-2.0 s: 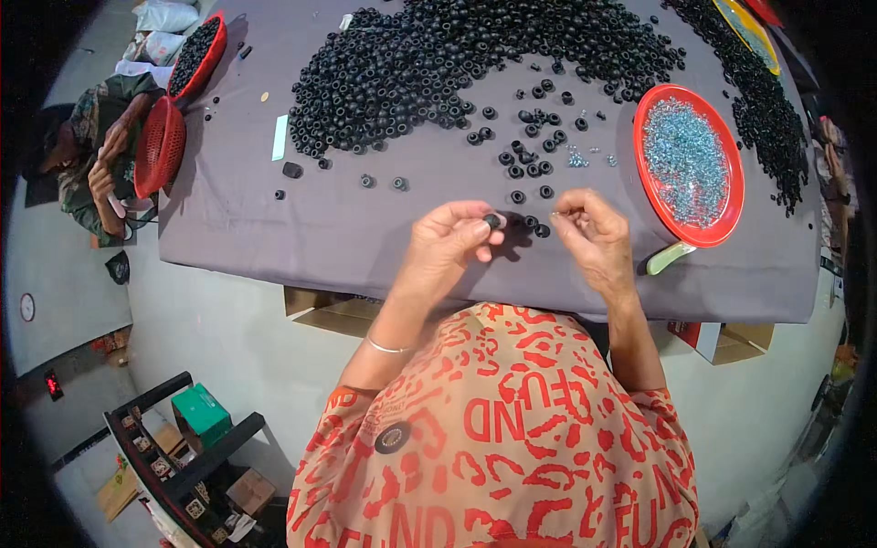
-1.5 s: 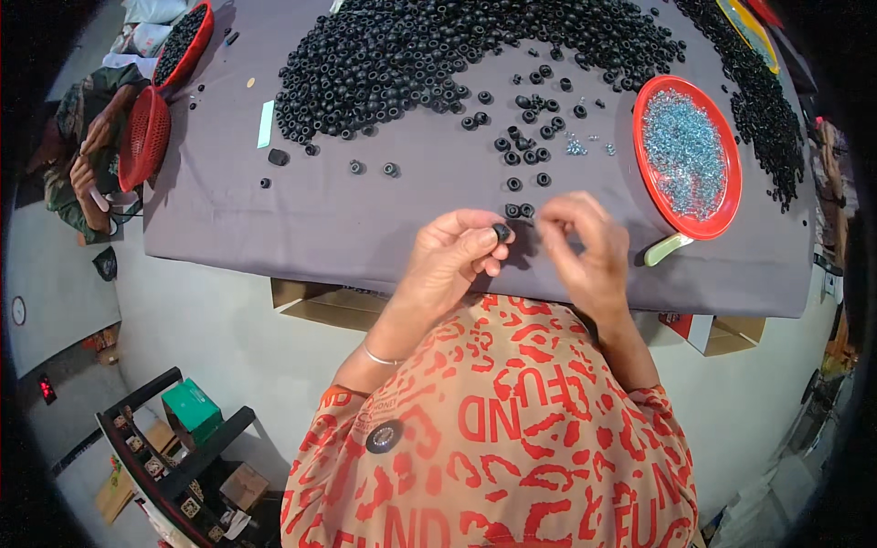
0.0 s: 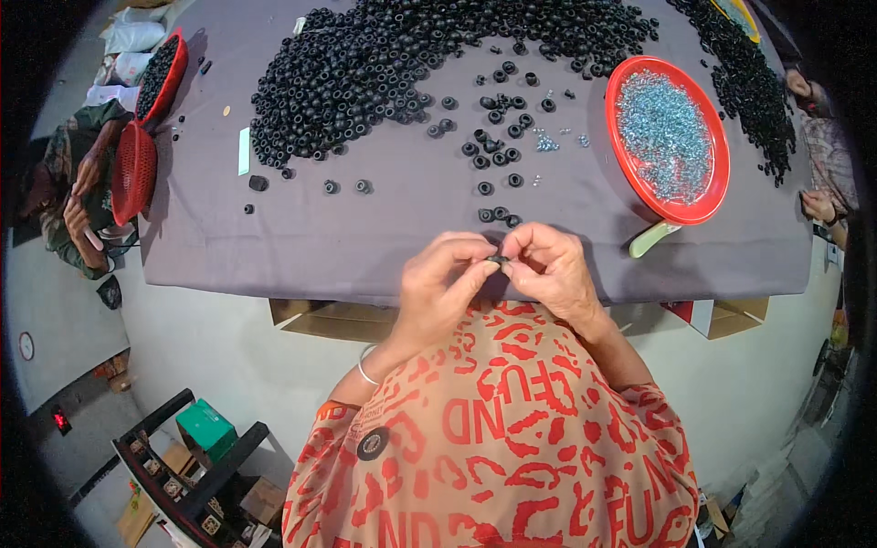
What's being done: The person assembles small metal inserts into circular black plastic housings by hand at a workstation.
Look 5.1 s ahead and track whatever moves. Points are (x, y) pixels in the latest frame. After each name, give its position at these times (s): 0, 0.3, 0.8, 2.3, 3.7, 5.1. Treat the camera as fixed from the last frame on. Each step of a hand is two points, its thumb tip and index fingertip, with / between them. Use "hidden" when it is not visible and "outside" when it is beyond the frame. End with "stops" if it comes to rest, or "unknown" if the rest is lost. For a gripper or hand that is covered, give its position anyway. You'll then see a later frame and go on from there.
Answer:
round black plastic housing: (496, 259) (440, 225) (464, 227) (486, 283) (478, 256) (489, 267)
small black plastic plug: hidden (540, 205) (533, 205) hidden (532, 243) (510, 273)
left hand: (477, 257)/(475, 245) (427, 224)/(428, 212) (452, 228)/(458, 217) (470, 273)/(473, 254) (462, 252)/(476, 247) (467, 263)/(492, 259)
right hand: (513, 263)/(513, 255) (555, 211)/(553, 200) (547, 186)/(541, 176) (491, 294)/(489, 275) (534, 251)/(528, 227) (518, 279)/(522, 267)

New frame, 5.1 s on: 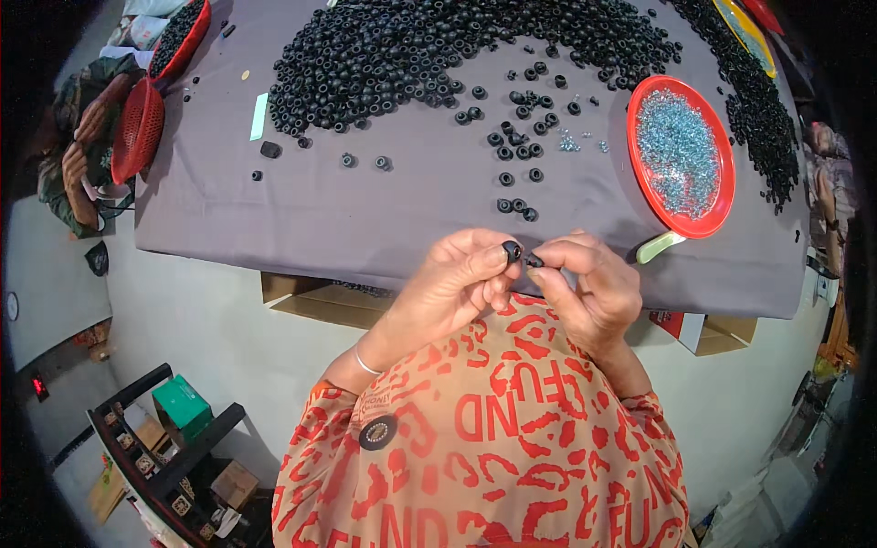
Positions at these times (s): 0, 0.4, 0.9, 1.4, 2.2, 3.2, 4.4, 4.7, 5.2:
round black plastic housing: (511, 252) (511, 254) (509, 264) (505, 291) (491, 316) hidden (435, 146) stops
left hand: (490, 246)/(514, 244) (494, 254)/(511, 247) (498, 263)/(509, 259) (499, 287)/(502, 284) (489, 319)/(487, 322) (473, 156)/(471, 135) (464, 200)/(468, 185) (461, 207)/(467, 190) (453, 206)/(463, 186)
right hand: (538, 266)/(547, 253) (529, 262)/(541, 249) (521, 270)/(532, 258) (514, 298)/(509, 263) (486, 329)/(501, 310) (514, 158)/(516, 156) (561, 161)/(564, 147) (558, 158)/(561, 142) (555, 150)/(555, 143)

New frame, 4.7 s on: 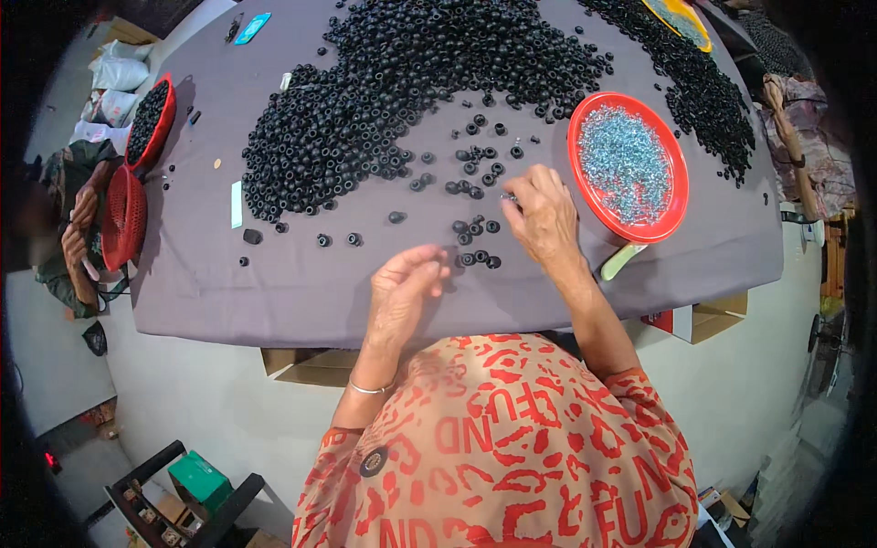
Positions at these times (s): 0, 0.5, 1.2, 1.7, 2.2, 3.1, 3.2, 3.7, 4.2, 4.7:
round black plastic housing: hidden (434, 256) (437, 256) (446, 250) (453, 267) (455, 286) (458, 291) (468, 281) (449, 272) (440, 269)
small metal spring: hidden hidden (478, 237) (472, 242) (459, 263) hidden hidden hidden hidden hidden
left hand: (431, 266)/(433, 249) (423, 267)/(429, 246) (428, 261)/(433, 243) (433, 253)/(442, 239) (441, 264)/(443, 246) (445, 281)/(448, 257) (446, 286)/(451, 262) (455, 279)/(470, 272) (439, 272)/(449, 266) (429, 271)/(436, 264)
right hand: (511, 201)/(512, 186) (506, 195)/(505, 190) (489, 244)/(486, 236) (482, 243)/(478, 236) (469, 266)/(468, 262) (466, 294)/(461, 277) (467, 296)/(462, 281) (478, 287)/(475, 272) (499, 237)/(492, 224) (485, 218)/(482, 207)

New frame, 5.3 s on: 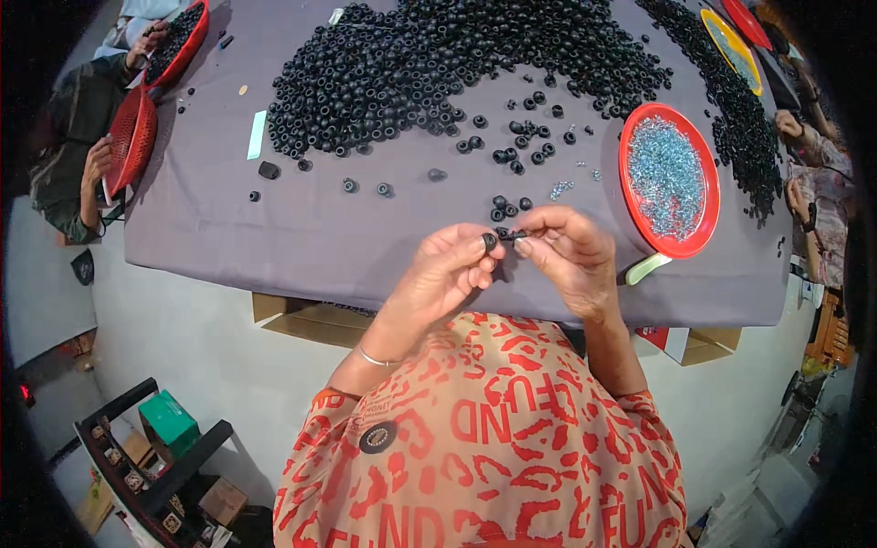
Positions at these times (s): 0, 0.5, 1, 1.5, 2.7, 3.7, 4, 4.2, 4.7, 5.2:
round black plastic housing: (489, 241) (501, 254) (501, 262) (503, 267) (501, 286) (492, 334) (485, 331) (480, 320) (488, 309) (444, 245)
small black plastic plug: (517, 236) (520, 250) (523, 260) (522, 266) (512, 287) hidden hidden hidden hidden hidden
left hand: (473, 240)/(487, 236) (486, 252)/(502, 247) (487, 261)/(502, 255) (488, 267)/(503, 258) (490, 283)/(495, 278) (485, 329)/(488, 334) (479, 328)/(484, 334) (472, 318)/(478, 326) (479, 314)/(490, 322) (436, 223)/(431, 215)
right hand: (522, 248)/(525, 229) (529, 259)/(533, 246) (529, 272)/(534, 251) (528, 272)/(537, 261) (516, 298)/(513, 276) (493, 343)/(498, 325) (486, 341)/(490, 325) (480, 331)/(483, 315) (488, 319)/(492, 308) (548, 213)/(548, 201)

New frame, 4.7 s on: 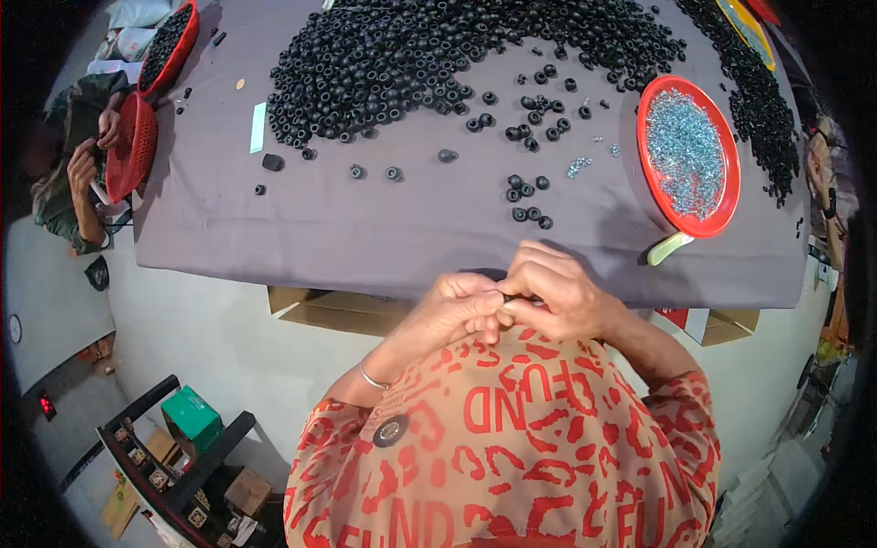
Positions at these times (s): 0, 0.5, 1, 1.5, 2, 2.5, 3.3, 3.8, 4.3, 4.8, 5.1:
round black plastic housing: (506, 297) (458, 233) (413, 176) hidden hidden hidden hidden hidden hidden hidden hidden
round black plastic housing: hidden hidden hidden (509, 141) (500, 166) (491, 172) stops
small metal spring: hidden hidden hidden hidden (566, 186) (557, 201) (566, 201) (574, 185) (568, 176) (566, 182) (576, 186)
left hand: (497, 303)/(508, 311) (449, 210)/(444, 201) (414, 182)/(423, 161) (500, 152)/(502, 134) (486, 174)/(487, 156) (545, 203)/(545, 194) (555, 204)/(554, 195) (564, 184)/(562, 182) (560, 155)/(546, 178) (556, 159)/(549, 196) (571, 183)/(565, 183)
right hand: (506, 309)/(510, 297) (566, 195)/(566, 183) (568, 194)/(568, 176) (568, 196)/(574, 190) (572, 191)/(577, 183) (561, 208)/(572, 192) (572, 207)/(566, 205) (573, 192)/(571, 198) (568, 186)/(577, 174) (572, 188)/(573, 184) (576, 191)/(576, 192)

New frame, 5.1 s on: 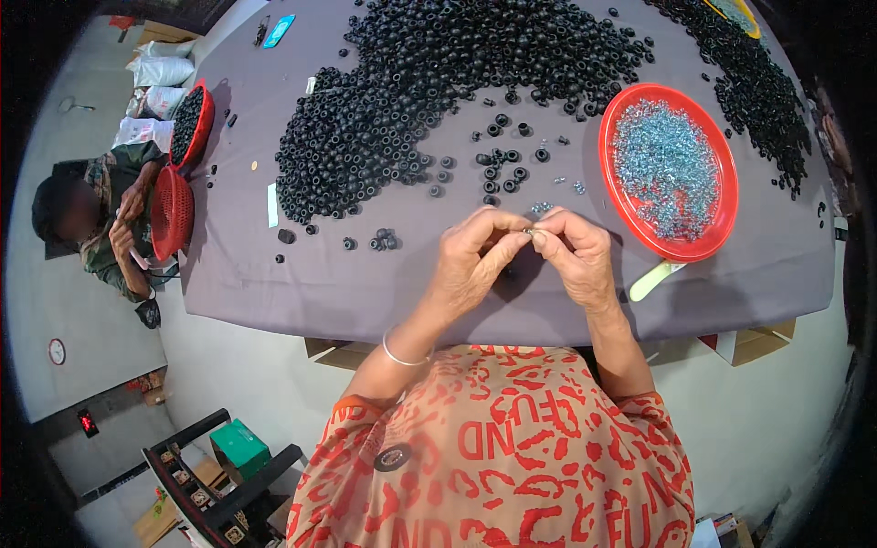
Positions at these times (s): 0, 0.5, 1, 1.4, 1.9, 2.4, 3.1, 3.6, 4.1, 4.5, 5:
round black plastic housing: (450, 232) (450, 232) (450, 232) (450, 232) (450, 232) (450, 232) (461, 225) (448, 247) (457, 279) (464, 290) (466, 293)
small metal spring: (532, 232) (534, 227) (550, 215) (558, 214) (552, 217) (546, 219) (540, 219) (533, 224) (487, 279) (479, 287) (481, 291)
small metal spring: hidden (527, 225) (527, 208) (499, 208) stops
left hand: (521, 231)/(519, 231) (518, 222)/(508, 232) (517, 222)/(518, 213) (490, 211)/(486, 203) (486, 201)/(479, 182) (425, 237)/(420, 222) (458, 237)/(453, 221) (437, 250)/(440, 234) (446, 275)/(461, 259) (457, 285)/(474, 271) (457, 287)/(469, 274)
right hand: (534, 236)/(535, 237) (541, 232)/(546, 228) (553, 222)/(558, 221) (560, 221)/(565, 220) (555, 224)/(560, 223) (551, 224)/(556, 223) (544, 225)/(548, 224) (537, 230)/(543, 229) (496, 285)/(500, 283) (489, 292)/(492, 288) (490, 296)/(491, 293)

